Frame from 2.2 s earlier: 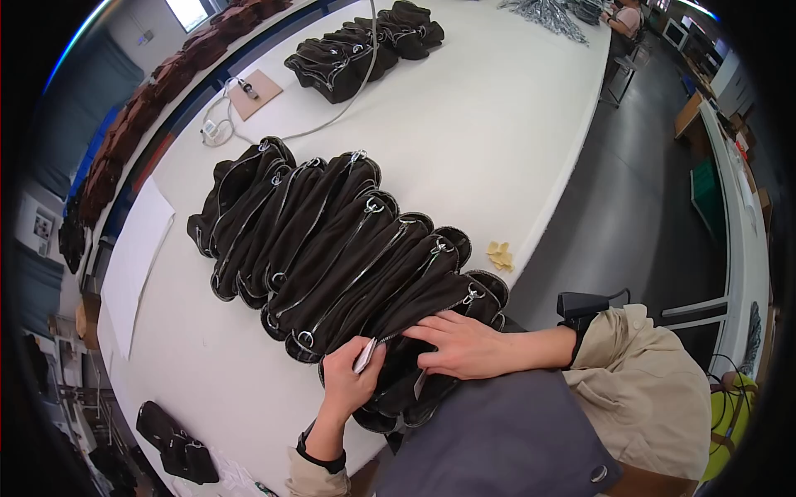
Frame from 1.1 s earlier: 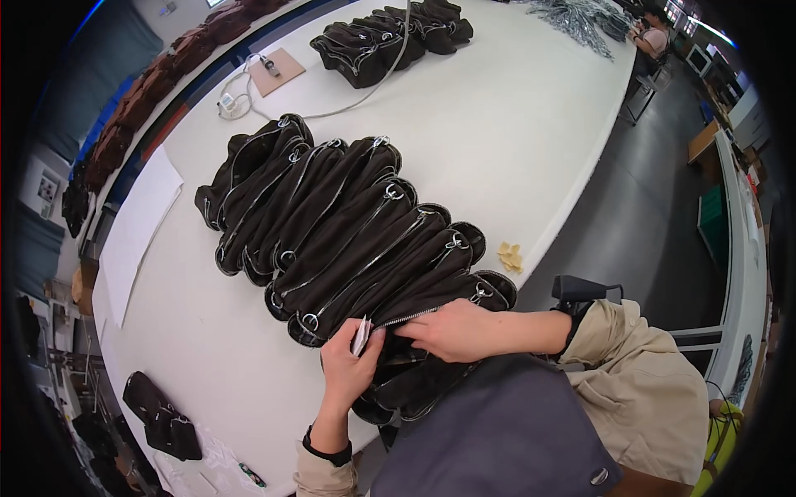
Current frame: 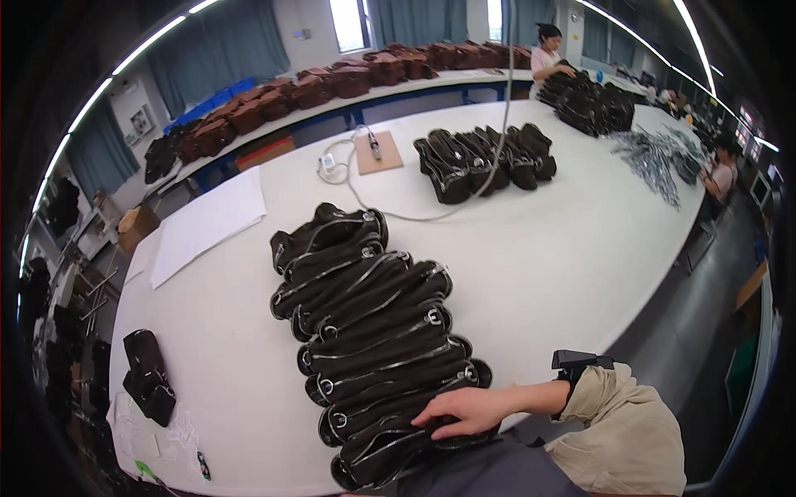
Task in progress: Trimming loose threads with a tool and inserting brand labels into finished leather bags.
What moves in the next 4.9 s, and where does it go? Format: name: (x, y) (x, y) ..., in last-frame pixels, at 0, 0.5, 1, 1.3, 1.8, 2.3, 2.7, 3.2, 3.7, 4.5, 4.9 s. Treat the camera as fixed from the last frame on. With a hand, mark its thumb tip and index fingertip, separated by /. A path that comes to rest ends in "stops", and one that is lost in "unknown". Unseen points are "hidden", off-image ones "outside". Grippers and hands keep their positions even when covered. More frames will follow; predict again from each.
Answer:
row of dark leather bags: (377, 348) (377, 348) (377, 348) (377, 348) (372, 356) (378, 365) (409, 376) (531, 301) (563, 259) (557, 232) (523, 197)
dark leather zip bag: (326, 234) (321, 232) (315, 232) (316, 245) (344, 215) (354, 255) (421, 277) (597, 246) (628, 230) (619, 210) (586, 173)
dark leather zip bag: (396, 450) hidden hidden hidden (396, 461) (398, 463) (380, 454) (476, 318) (518, 252) (496, 232) (471, 195)
stack of white brand labels: hidden hidden hidden hidden hidden hidden (387, 466) (479, 339) (525, 268) (497, 236) (485, 223)
left hand: outside (435, 463)/(404, 469) (416, 469)/(397, 475) (426, 476)/(405, 483) (425, 461)/(400, 468) (420, 464)/(390, 474) (405, 451)/(372, 444) (508, 336)/(478, 314) (544, 262)/(525, 258) (509, 292)/(506, 260) (494, 238)/(475, 212)
right hand: (437, 438)/(416, 425) (361, 253)/(346, 225) (344, 298)/(339, 294) (349, 257)/(339, 244) (368, 192)/(359, 193) (350, 295)/(350, 281) (422, 333)/(412, 319) (571, 280)/(569, 261) (583, 250)/(592, 235) (583, 263)/(594, 236) (558, 207)/(569, 189)

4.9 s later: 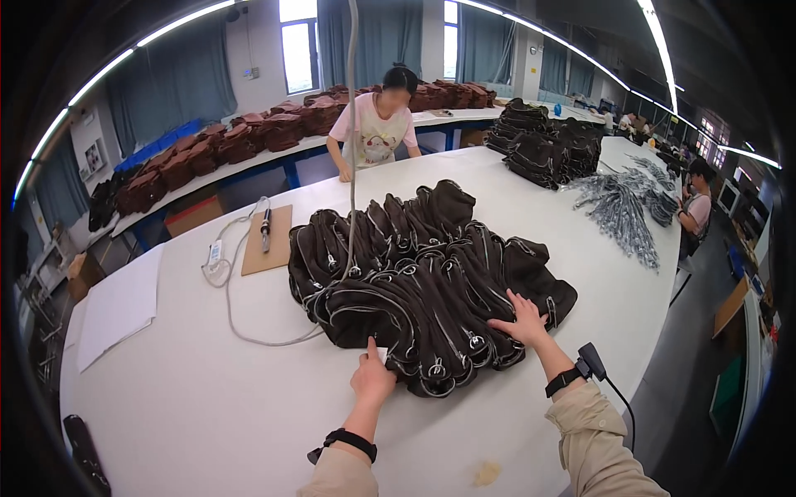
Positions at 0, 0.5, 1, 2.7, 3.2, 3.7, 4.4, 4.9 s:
row of dark leather bags: (442, 311) (453, 311) (497, 275) stops
dark leather zip bag: (537, 276) (535, 279) (495, 292) hidden hidden hidden hidden hidden
stack of white brand labels: (382, 355) (356, 478) outside hidden hidden hidden hidden hidden
left hand: (393, 375)/(368, 339) (371, 488)/(347, 455) outside unknown
right hand: (490, 326)/(512, 291) (498, 315)/(519, 283) (282, 425)/(275, 385) unknown

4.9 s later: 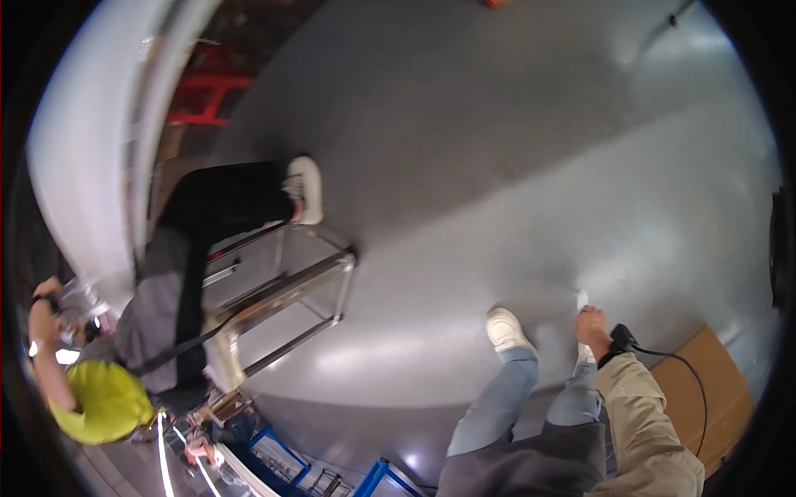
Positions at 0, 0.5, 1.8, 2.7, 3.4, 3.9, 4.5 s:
white paper scrap: (582, 301) (541, 343) hidden hidden hidden hidden hidden
left hand: outside (411, 494)/(419, 489) (163, 341)/(165, 341) (751, 288)/(748, 268) unknown
right hand: (579, 324)/(582, 317) (539, 318)/(552, 299) (88, 189)/(83, 174) outside unknown

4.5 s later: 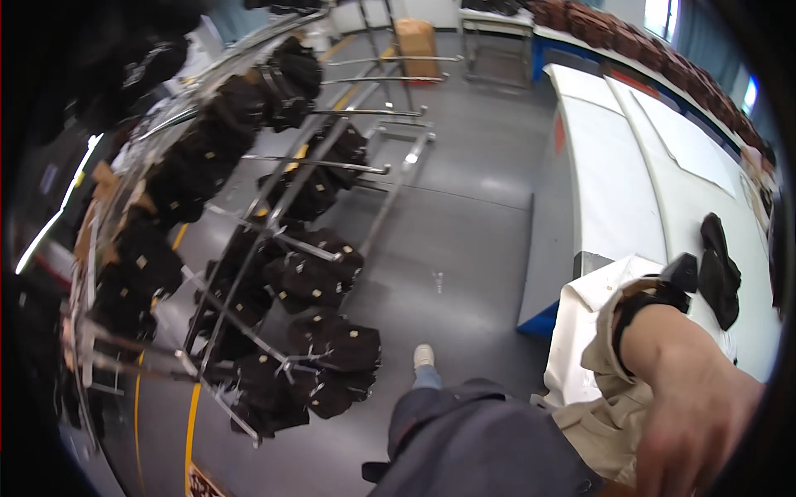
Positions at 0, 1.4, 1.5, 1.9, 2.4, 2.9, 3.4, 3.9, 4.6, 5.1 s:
left hand: outside (486, 75)/(487, 80) (492, 71)/(493, 76) (481, 50)/(482, 54) (439, 53)/(441, 56) (429, 49)/(429, 53) (423, 63)/(421, 64) (412, 44)/(413, 46) (431, 32)/(432, 33) outside

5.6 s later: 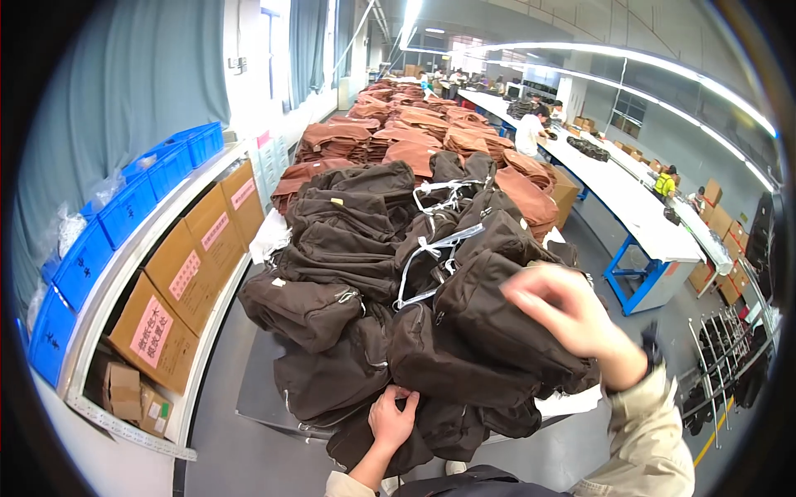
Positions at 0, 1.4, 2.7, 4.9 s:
tied bundle of dark bags: (491, 323) (637, 467) (614, 419) (672, 294)
tied bundle of dark bags: (379, 398) (408, 386) (411, 370) hidden
left hand: (413, 395)/(403, 397) (394, 400)/(393, 396) (411, 363)/(408, 375) (610, 257)/(610, 262)
right hand: (508, 300)/(503, 296) (745, 381)/(740, 374) (660, 405)/(653, 413) (683, 279)/(682, 282)

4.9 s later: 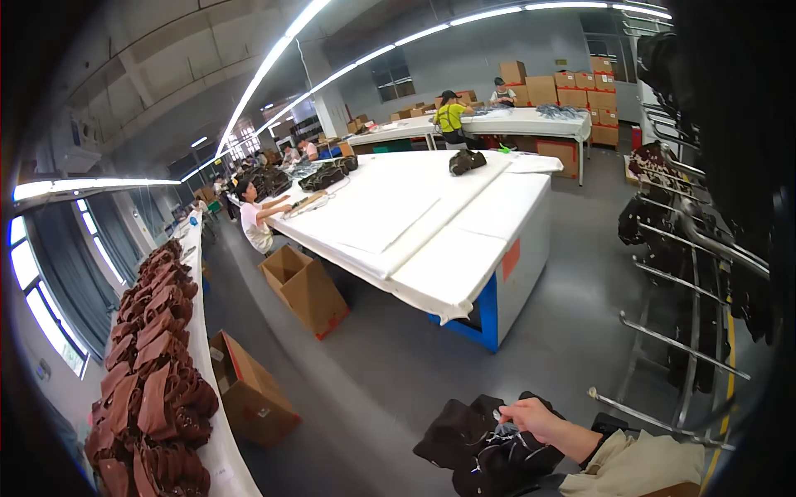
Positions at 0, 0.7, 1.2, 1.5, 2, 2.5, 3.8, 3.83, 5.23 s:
tied bundle of dark bags: (491, 447) (546, 256) (476, 131) (456, 153) (456, 153) (456, 153) (456, 153) (456, 153) hidden
tied bundle of dark bags: hidden hidden hidden hidden (367, 225) (433, 173) (440, 176) (440, 176) hidden
right hand: (504, 411)/(502, 421) (558, 174)/(555, 186) (447, 72)/(448, 70) (478, 194)/(477, 190) (502, 235)/(503, 228) (501, 234)/(503, 228) (549, 228)/(550, 235) (555, 229)/(555, 236) (600, 176)/(602, 180)

